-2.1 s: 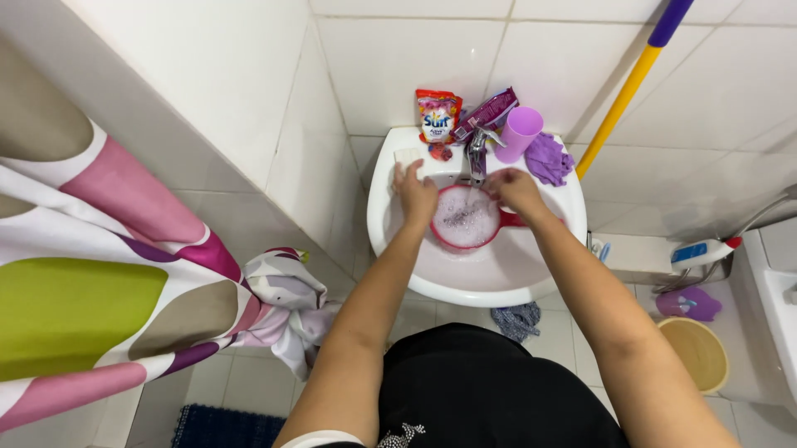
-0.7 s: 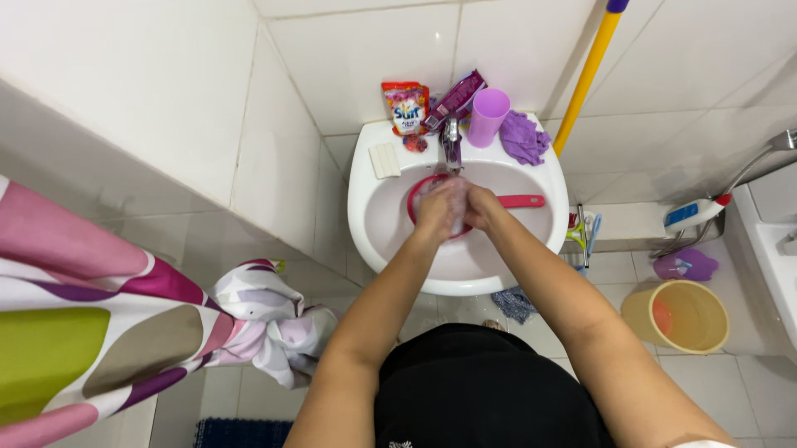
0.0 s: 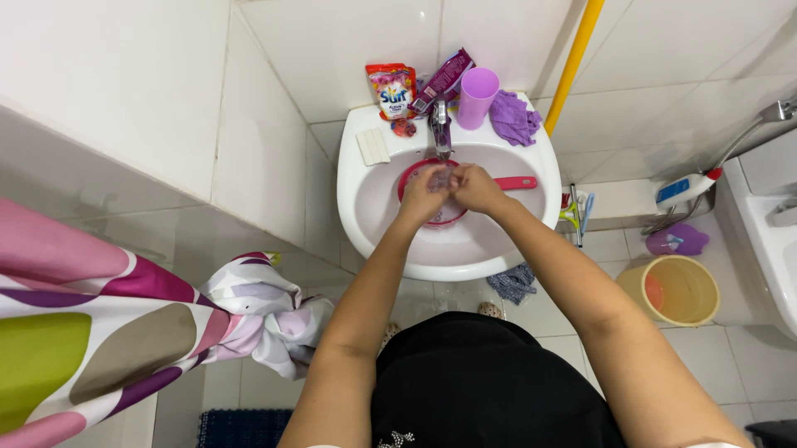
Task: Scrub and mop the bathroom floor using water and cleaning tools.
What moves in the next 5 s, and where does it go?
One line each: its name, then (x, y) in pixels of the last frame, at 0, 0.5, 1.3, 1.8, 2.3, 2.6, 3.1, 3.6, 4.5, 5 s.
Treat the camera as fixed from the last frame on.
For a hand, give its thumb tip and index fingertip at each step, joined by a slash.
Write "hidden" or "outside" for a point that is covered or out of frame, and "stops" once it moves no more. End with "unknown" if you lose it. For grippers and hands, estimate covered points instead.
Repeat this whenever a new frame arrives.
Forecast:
red plastic water dipper: (436, 197) (451, 183) (463, 178) (425, 145) (421, 161) (433, 175) (453, 188) (473, 168) (650, 336) (649, 358)
left hand: (445, 188)/(441, 184) (428, 199)/(432, 185) (458, 177)/(471, 168) (451, 147)/(445, 156) (439, 166)/(442, 151) (435, 176)/(439, 165) (420, 180)/(411, 164) (421, 177)/(424, 171) (619, 284)/(620, 278) (625, 306)/(629, 303)
right hand: (453, 188)/(462, 188) (443, 206)/(447, 202) (478, 176)/(478, 177) (454, 156)/(478, 152) (435, 192)/(438, 199) (444, 205)/(449, 210) (472, 208)/(475, 219) (466, 206)/(486, 206) (617, 365)/(616, 369) (624, 379)/(623, 387)

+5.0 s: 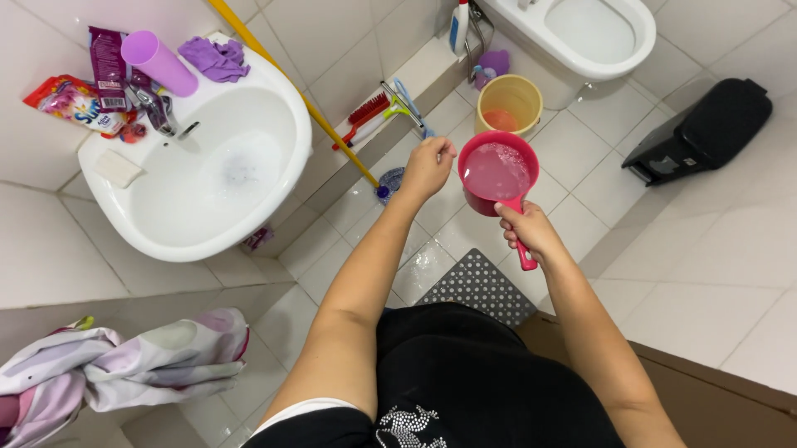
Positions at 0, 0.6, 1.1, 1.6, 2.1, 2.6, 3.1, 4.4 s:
red plastic water dipper: (498, 174) (477, 147) (460, 131) (532, 172) (633, 262) (619, 274) (614, 283) (707, 229)
mop with yellow handle: (305, 102) (305, 102) (265, 87) (452, 65) (672, 112) (590, 227) (532, 247) (616, 190)
left hand: (448, 151)/(452, 146) (357, 56)/(337, 37) (226, 40)/(201, 47) outside/(486, 7) (686, 20)/(668, 33) (570, 246)/(564, 243) (505, 267)/(510, 254) (570, 241)/(565, 245)
right hand: (497, 205)/(505, 212) (474, 179)/(483, 185) (457, 167)/(466, 172) (517, 202)/(523, 210) (602, 282)/(607, 289) (591, 291)/(596, 297) (585, 297)/(588, 304) (679, 245)/(682, 252)

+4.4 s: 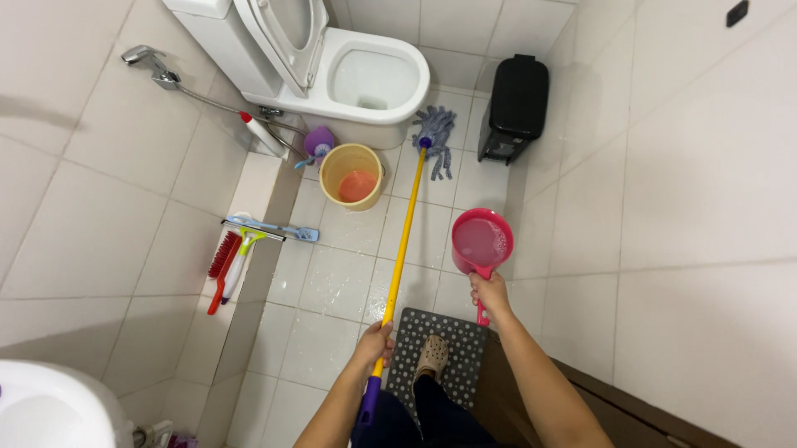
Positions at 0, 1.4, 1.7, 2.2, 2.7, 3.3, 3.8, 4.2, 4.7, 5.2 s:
red plastic water dipper: (481, 244) (486, 235) (484, 238) (480, 243) (491, 247) (487, 285) (504, 314) (515, 326) (511, 334) (493, 332)
mop with yellow handle: (403, 243) (420, 179) (422, 180) (386, 242) (435, 170) (397, 277) (422, 285) (460, 276) (439, 232) (371, 320)
left hand: (391, 322)/(393, 324) (397, 231)/(392, 218) (387, 256)/(382, 236) (336, 319)/(336, 318) (427, 213)/(421, 217) (354, 359)/(346, 341) (375, 344)/(369, 326) (443, 326)/(443, 301) (415, 227)/(419, 242) (368, 300)/(348, 313)
right hand: (469, 274)/(476, 277) (468, 264)/(472, 270) (468, 265)/(472, 269) (465, 275)/(470, 278) (473, 281)/(478, 287) (473, 320)/(478, 324) (487, 345)/(492, 351) (496, 354)/(501, 357) (490, 364)/(496, 365) (477, 363)/(482, 366)

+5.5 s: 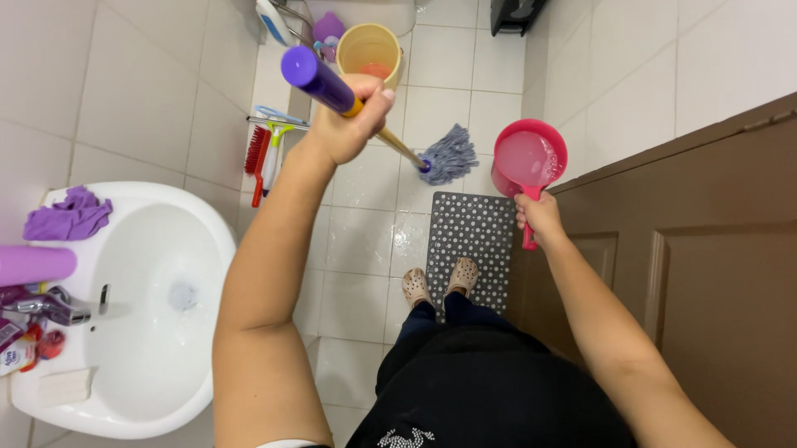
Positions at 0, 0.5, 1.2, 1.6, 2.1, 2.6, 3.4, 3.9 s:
red plastic water dipper: (528, 161) (509, 171) (520, 167) (557, 180) (505, 158) (492, 144) (539, 37) (539, 35)
mop with yellow handle: (389, 138) (279, 140) (375, 142) (435, 171) (322, 175) (298, 156) outside outside
left hand: (392, 94)/(366, 120) (177, 29)/(181, 51) (346, 61)/(339, 79) (430, 133)/(419, 151) (295, 143)/(288, 159) (268, 109)/(260, 130) outside outside
right hand: (516, 198)/(523, 197) (500, 207)/(506, 206) (510, 204)/(517, 206) (544, 213)/(552, 213) (499, 195)/(505, 194) (490, 180)/(497, 180) (536, 82)/(545, 79) (534, 77)/(541, 76)

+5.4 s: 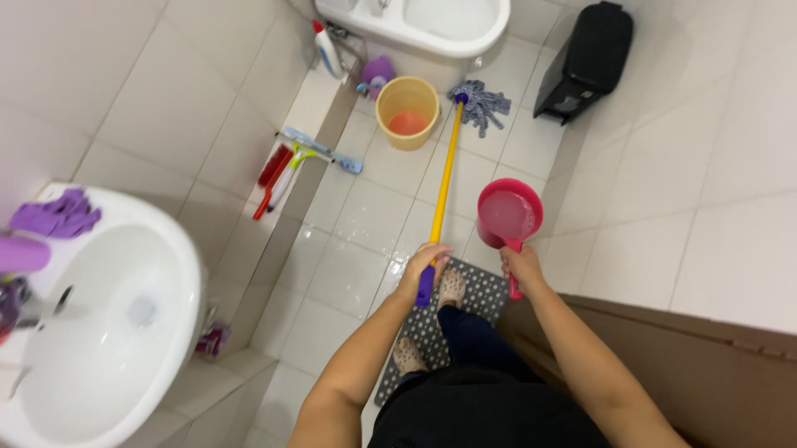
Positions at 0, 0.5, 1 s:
red plastic water dipper: (509, 214) (534, 193) (477, 177)
mop with yellow handle: (446, 180) (479, 97) (373, 160)
left hand: (448, 258)/(451, 250) (489, 135)/(487, 128) (341, 173)/(339, 168)
right hand: (501, 251)/(505, 252) (525, 229)/(531, 229) (476, 214)/(483, 215)

